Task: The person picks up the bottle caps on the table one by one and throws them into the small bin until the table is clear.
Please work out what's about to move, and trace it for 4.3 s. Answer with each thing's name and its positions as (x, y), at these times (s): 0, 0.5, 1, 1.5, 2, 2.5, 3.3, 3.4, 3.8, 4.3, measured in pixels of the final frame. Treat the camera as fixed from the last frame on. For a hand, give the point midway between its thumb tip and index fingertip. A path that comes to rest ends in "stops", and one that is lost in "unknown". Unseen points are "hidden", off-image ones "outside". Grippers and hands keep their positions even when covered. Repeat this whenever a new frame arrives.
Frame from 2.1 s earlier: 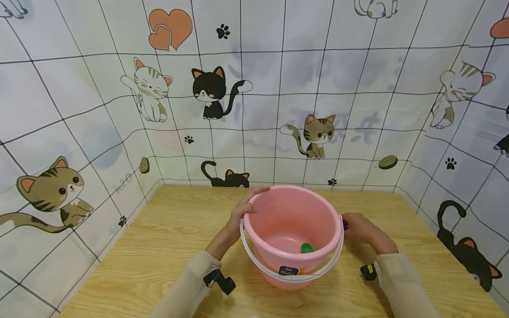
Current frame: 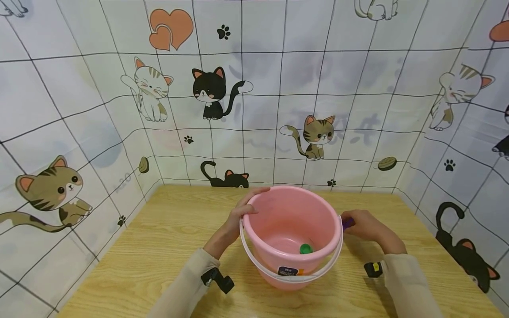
purple bottle cap: (348, 223) (347, 220) (347, 219) (347, 218) (346, 215) (346, 213) (345, 211) (345, 211) (344, 206) (346, 203)
right hand: (342, 230) (342, 225) (343, 224) (344, 222) (345, 218) (344, 216) (344, 213) (344, 213) (342, 208) (345, 204)

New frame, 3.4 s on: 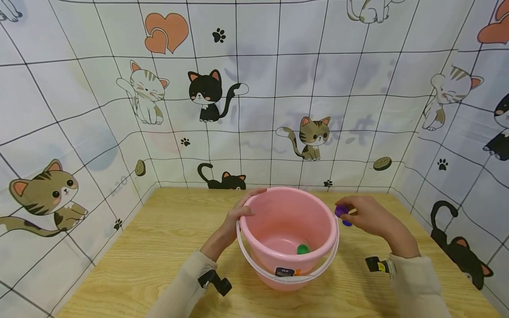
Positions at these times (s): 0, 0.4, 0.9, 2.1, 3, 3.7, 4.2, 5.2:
purple bottle cap: (341, 211) (340, 206) (342, 203) (325, 189) (306, 178) (298, 179) (293, 180) (293, 183)
right hand: (340, 213) (338, 208) (341, 204) (325, 191) (307, 182) (299, 182) (294, 184) (294, 185)

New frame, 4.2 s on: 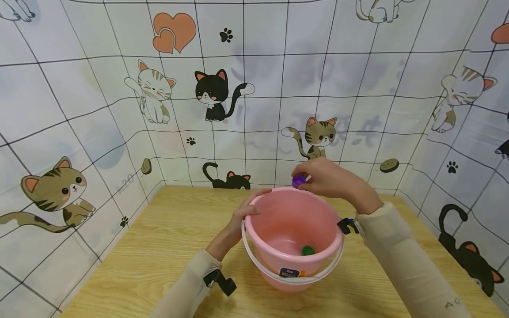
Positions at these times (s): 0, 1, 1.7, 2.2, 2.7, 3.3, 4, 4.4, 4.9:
right hand: (300, 185) (299, 185) (300, 189) (302, 188) (301, 186) (309, 186) (335, 202) (343, 213) (347, 219)

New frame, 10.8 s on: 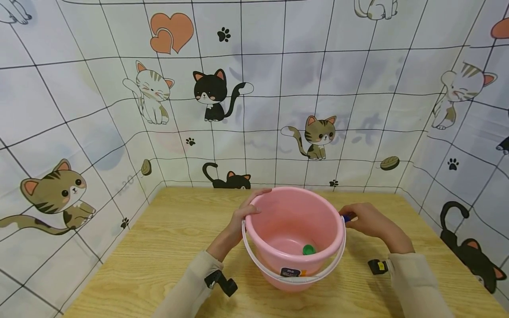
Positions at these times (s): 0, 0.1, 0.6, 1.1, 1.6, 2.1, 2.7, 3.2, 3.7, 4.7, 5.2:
blue bottle cap: (348, 216) (349, 216) (346, 214) (346, 213) (345, 212) (348, 210) (347, 204) (338, 196) (329, 188) (305, 183) (299, 183)
right hand: (342, 222) (341, 222) (343, 219) (343, 217) (343, 215) (346, 213) (345, 207) (337, 200) (328, 192) (304, 189) (299, 187)

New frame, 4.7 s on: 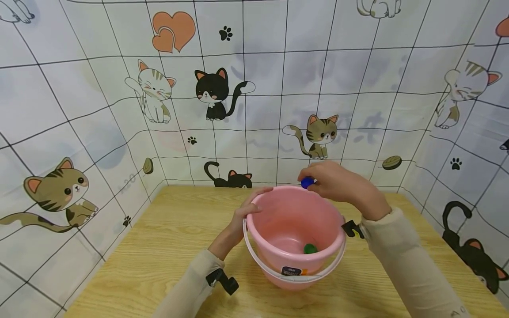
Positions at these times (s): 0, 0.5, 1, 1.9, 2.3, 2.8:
blue bottle cap: (307, 182) (301, 183) (297, 184) (294, 186) stops
right hand: (306, 188) (301, 187) (298, 187) (295, 189) stops

